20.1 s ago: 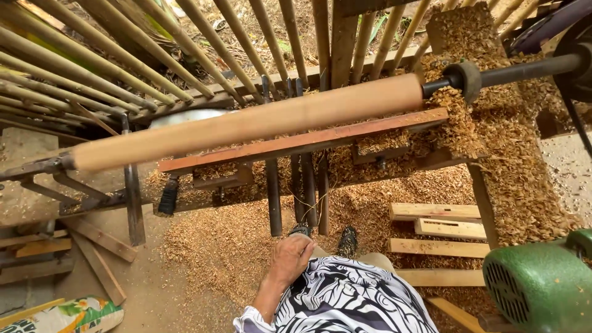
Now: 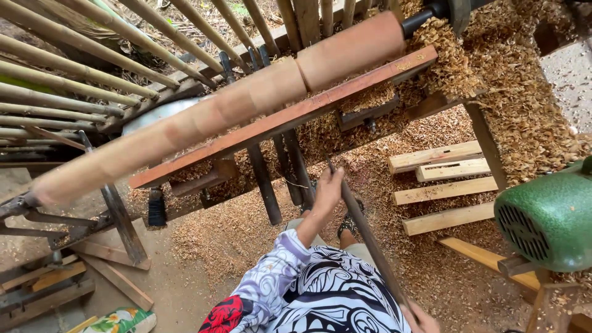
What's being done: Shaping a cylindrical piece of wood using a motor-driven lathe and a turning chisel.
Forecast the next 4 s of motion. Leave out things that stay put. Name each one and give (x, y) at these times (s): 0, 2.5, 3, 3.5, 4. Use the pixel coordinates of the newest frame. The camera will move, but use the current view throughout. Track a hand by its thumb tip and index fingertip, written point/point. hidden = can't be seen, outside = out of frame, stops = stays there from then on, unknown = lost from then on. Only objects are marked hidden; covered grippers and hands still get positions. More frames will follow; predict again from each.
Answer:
long dark turning gouge: (372, 245) outside stops

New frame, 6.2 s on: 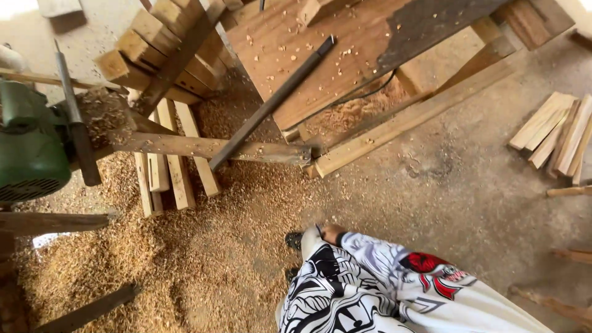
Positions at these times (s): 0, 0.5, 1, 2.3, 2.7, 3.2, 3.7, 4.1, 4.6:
right hand: (319, 237)/(320, 236) (305, 227)/(307, 224) (268, 227)/(270, 222) outside outside outside outside outside outside

